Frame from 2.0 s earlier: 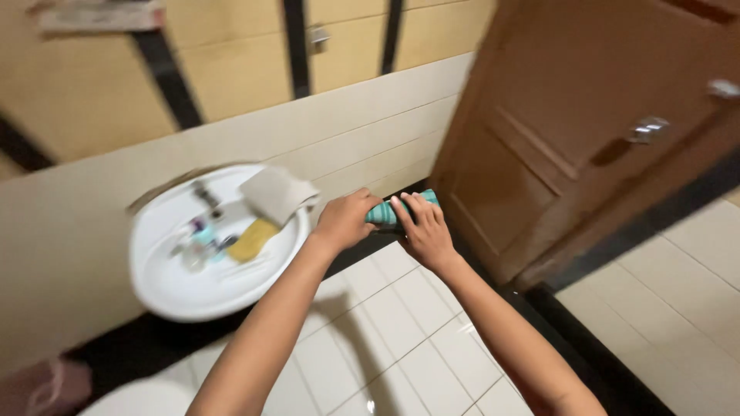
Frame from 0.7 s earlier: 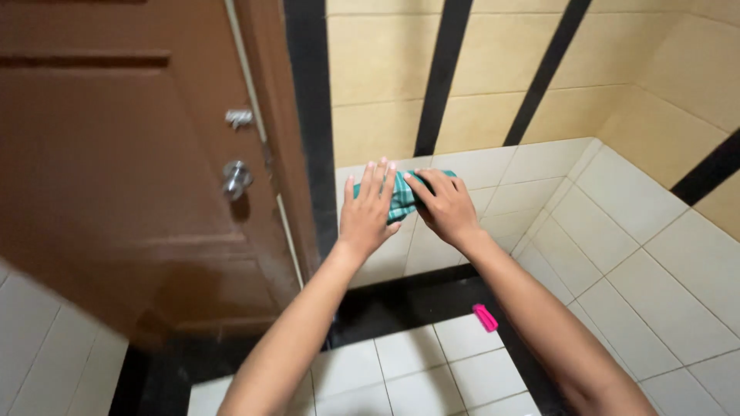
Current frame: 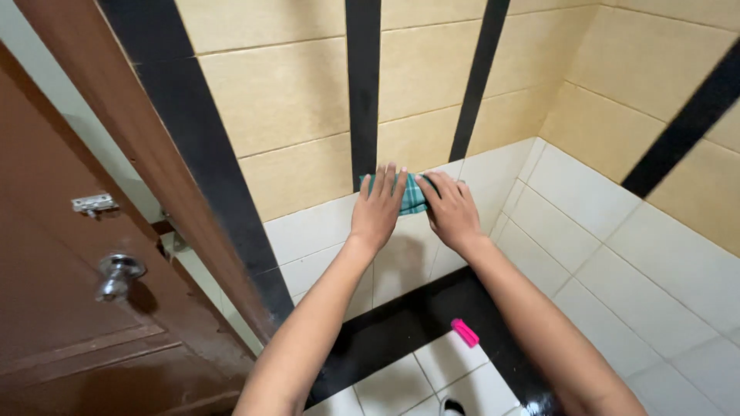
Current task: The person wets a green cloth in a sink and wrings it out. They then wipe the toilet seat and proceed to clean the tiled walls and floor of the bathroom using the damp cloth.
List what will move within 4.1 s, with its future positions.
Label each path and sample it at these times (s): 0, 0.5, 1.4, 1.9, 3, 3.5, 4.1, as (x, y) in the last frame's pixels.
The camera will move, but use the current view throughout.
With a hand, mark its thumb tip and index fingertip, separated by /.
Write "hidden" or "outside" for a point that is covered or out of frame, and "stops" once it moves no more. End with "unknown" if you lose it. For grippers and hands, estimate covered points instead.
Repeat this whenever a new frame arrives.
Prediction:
green plaid cloth: (412, 193) (448, 150) (442, 90) (447, 133) (455, 117) (439, 142) (448, 118)
left hand: (392, 198)/(401, 168) (432, 157)/(441, 130) (426, 99)/(436, 78) (434, 146)/(443, 123) (435, 133)/(450, 108) (423, 162)/(431, 134) (433, 132)/(444, 109)
right hand: (431, 205)/(417, 177) (466, 167)/(456, 139) (456, 102)/(445, 79) (458, 147)/(448, 125) (464, 132)/(453, 111) (458, 149)/(443, 131) (461, 132)/(448, 108)

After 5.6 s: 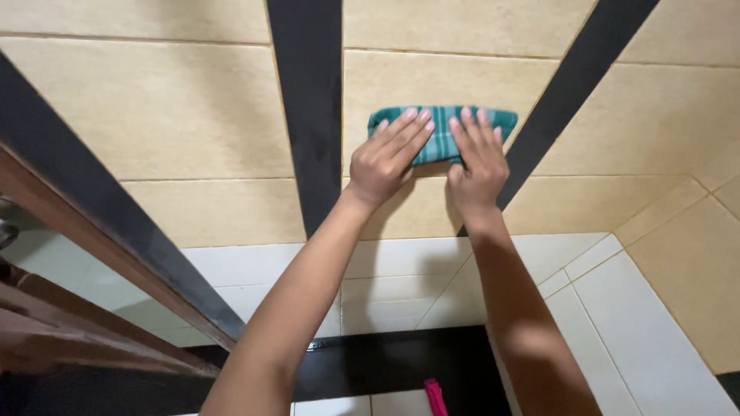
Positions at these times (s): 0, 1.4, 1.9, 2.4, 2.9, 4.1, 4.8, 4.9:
green plaid cloth: (441, 134) (446, 171) (479, 113) (468, 176) (457, 137) (430, 204) (429, 164) (427, 168)
left hand: (408, 147)/(432, 122) (425, 176)/(443, 160) (452, 129)/(483, 97) (445, 189)/(470, 163) (433, 150)/(455, 112) (412, 215)/(427, 190) (413, 170)/(431, 147) (413, 169)/(430, 147)
right hand: (468, 159)/(453, 117) (445, 195)/(454, 158) (505, 139)/(497, 90) (485, 201)/(480, 161) (476, 163)/(465, 116) (449, 228)/(435, 192) (436, 184)/(437, 151) (435, 183)/(435, 151)

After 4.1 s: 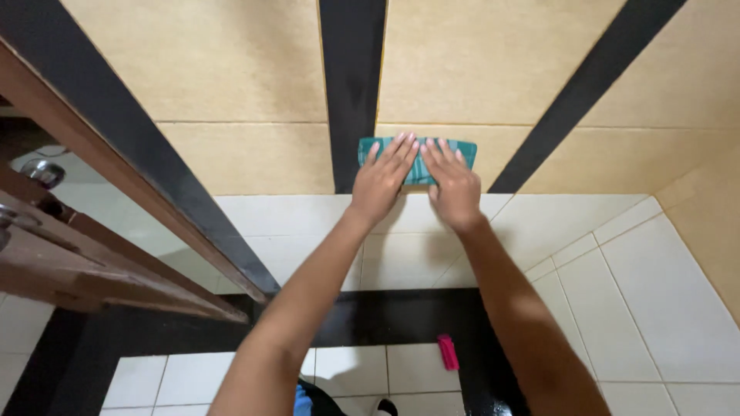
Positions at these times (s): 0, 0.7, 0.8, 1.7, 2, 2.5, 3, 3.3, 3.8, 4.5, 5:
green plaid cloth: (417, 161) (414, 116) (411, 120) (412, 121) (433, 121) (536, 100) (516, 164) (538, 132) (485, 141) (480, 187) (582, 111)
left hand: (399, 171)/(414, 145) (395, 121)/(412, 96) (395, 121)/(412, 96) (390, 128)/(411, 99) (410, 128)/(430, 97) (514, 107)/(550, 69) (503, 171)/(529, 148) (509, 146)/(545, 115) (460, 149)/(485, 128) (460, 199)/(480, 175) (556, 124)/(589, 97)
right hand: (437, 185)/(422, 148) (424, 139)/(422, 103) (423, 139)/(421, 102) (425, 138)/(419, 105) (459, 134)/(441, 102) (551, 124)/(549, 77) (531, 190)/(527, 150) (552, 163)/(550, 117) (497, 164)/(487, 127) (498, 207)/(484, 174) (591, 141)/(587, 96)

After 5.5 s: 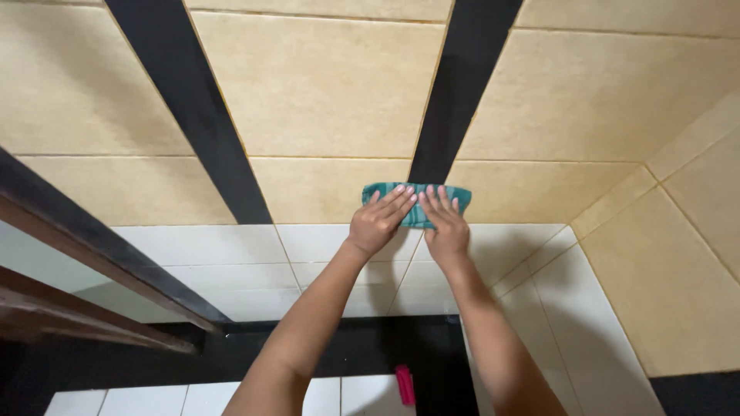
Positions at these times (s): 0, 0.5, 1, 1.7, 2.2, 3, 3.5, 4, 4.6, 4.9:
green plaid cloth: (416, 205) (403, 199) (340, 176) (324, 221) (390, 232) (366, 256) (362, 228) (355, 239) (360, 278) (357, 300)
left hand: (398, 213)/(415, 197) (382, 211)/(402, 188) (316, 198)/(328, 163) (308, 238)/(314, 211) (372, 253)/(385, 224) (350, 271)/(363, 248) (344, 243)/(355, 220) (336, 252)/(346, 232) (349, 293)/(354, 275) (345, 314)/(351, 296)
right hand: (430, 225)/(421, 194) (426, 225)/(408, 188) (366, 197)/(339, 165) (347, 230)/(322, 211) (413, 249)/(395, 223) (385, 273)/(372, 246) (383, 245)/(366, 219) (375, 257)/(358, 238) (377, 284)/(361, 272) (372, 309)/(357, 296)

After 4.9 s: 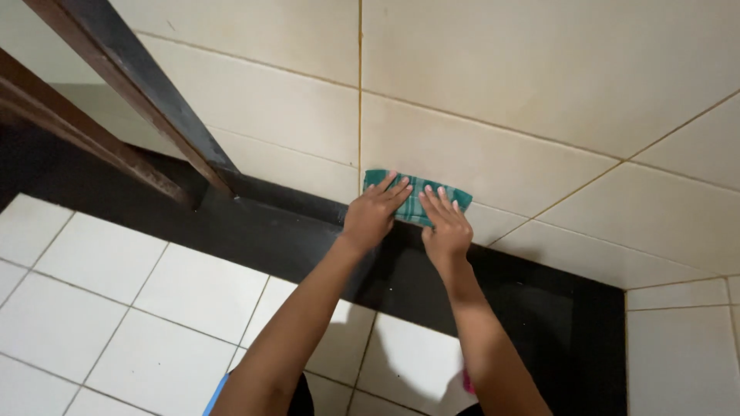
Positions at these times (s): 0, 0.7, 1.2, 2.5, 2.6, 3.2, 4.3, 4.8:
green plaid cloth: (416, 199) (387, 267) (381, 288) (407, 278) (408, 284) (402, 241) (351, 216) (336, 177)
left hand: (387, 211)/(411, 188) (366, 274)/(380, 260) (363, 292)/(371, 270) (400, 274)/(403, 260) (400, 280)/(405, 266) (393, 235)/(396, 220) (342, 219)/(351, 203) (319, 176)/(330, 162)
right hand: (432, 224)/(420, 192) (403, 286)/(395, 263) (385, 299)/(378, 285) (408, 298)/(405, 279) (410, 303)/(408, 284) (406, 261)/(411, 233) (359, 230)/(353, 207) (349, 195)/(334, 169)

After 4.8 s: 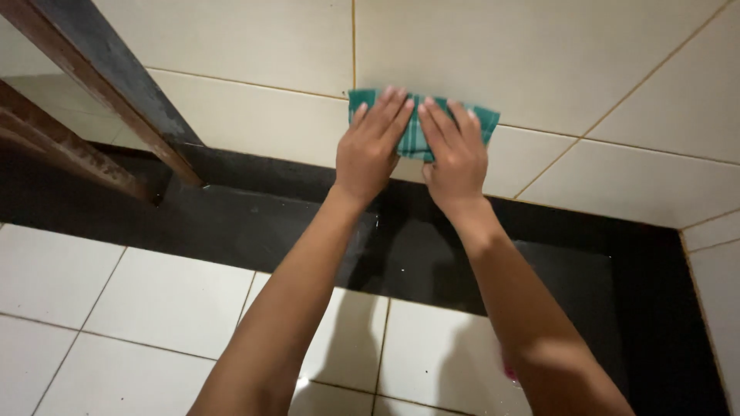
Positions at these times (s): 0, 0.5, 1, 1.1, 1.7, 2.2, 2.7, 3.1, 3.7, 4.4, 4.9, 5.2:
green plaid cloth: (421, 125) (418, 139) (424, 151) (425, 156) (431, 173) (446, 192) (456, 191) (502, 151) (493, 176) (504, 205) (482, 155) (476, 185)
left hand: (390, 131)/(412, 100) (390, 150)/(410, 119) (399, 157)/(415, 132) (401, 162)/(417, 137) (405, 196)/(420, 156) (407, 201)/(404, 162) (413, 199)/(413, 156) (404, 194)/(410, 153) (406, 196)/(421, 147) (403, 197)/(420, 151) (407, 179)/(416, 125) (402, 184)/(421, 134)
right hand: (439, 152)/(421, 109) (436, 160)/(416, 126) (442, 170)/(421, 138) (444, 173)/(421, 142) (446, 192)/(425, 159) (457, 204)/(437, 180) (465, 211)/(447, 176) (519, 178)/(509, 134) (508, 198)/(494, 159) (514, 212)/(501, 191) (499, 181)/(485, 140) (487, 201)/(471, 171)

